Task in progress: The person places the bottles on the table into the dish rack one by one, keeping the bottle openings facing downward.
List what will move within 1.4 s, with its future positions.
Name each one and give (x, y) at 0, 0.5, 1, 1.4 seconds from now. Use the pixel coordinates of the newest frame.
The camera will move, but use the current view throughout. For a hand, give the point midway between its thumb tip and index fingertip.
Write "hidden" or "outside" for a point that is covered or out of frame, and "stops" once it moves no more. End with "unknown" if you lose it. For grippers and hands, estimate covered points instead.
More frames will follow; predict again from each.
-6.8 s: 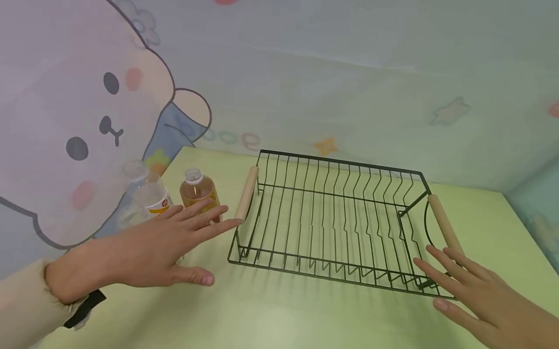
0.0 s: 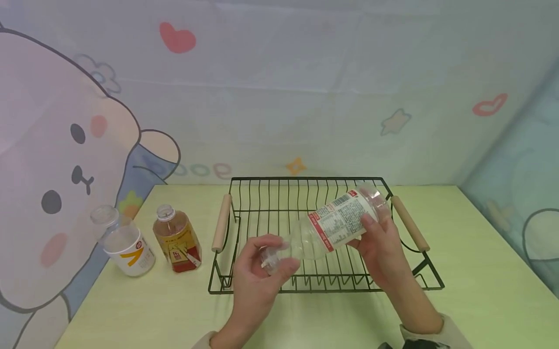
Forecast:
clear bottle with red-striped white label: (327, 228) (339, 219) (340, 200) (346, 197)
left hand: (287, 249) (273, 238) (241, 226) (225, 220)
right hand: (353, 198) (361, 188) (348, 171) (345, 166)

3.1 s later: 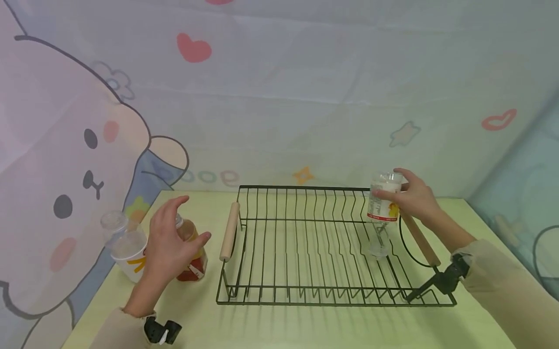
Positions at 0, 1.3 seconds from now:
clear bottle with red-striped white label: (383, 210) (367, 210)
left hand: (201, 214) (165, 219)
right hand: (375, 179) (360, 180)

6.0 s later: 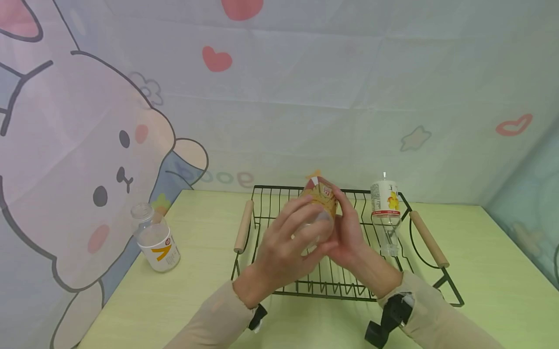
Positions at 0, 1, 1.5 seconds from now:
amber bottle with red and gold label: (319, 206) (341, 199) (361, 194)
left hand: (325, 228) (307, 233) (281, 229)
right hand: (317, 187) (347, 180) (362, 176)

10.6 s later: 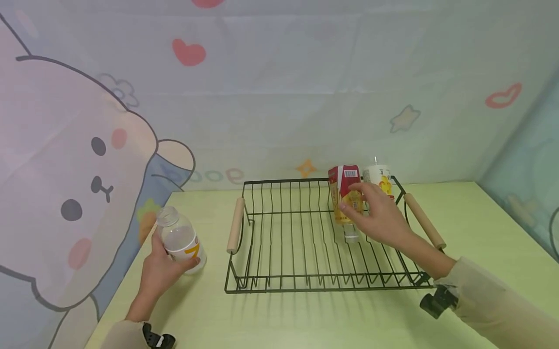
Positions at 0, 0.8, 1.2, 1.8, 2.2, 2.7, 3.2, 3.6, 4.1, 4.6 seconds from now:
clear bottle with yellow V label: (182, 242) (174, 224) (182, 211) (214, 203) (244, 205) (282, 208) (295, 210) (294, 207) (291, 207) (289, 207)
left hand: (185, 237) (183, 229) (185, 214) (208, 206) (232, 203) (263, 202) (273, 202) (248, 192) (258, 196) (259, 194)
right hand: (338, 196) (337, 198) (336, 197) (335, 202) (313, 207) (295, 213) (299, 214) (304, 212) (301, 214) (307, 212)

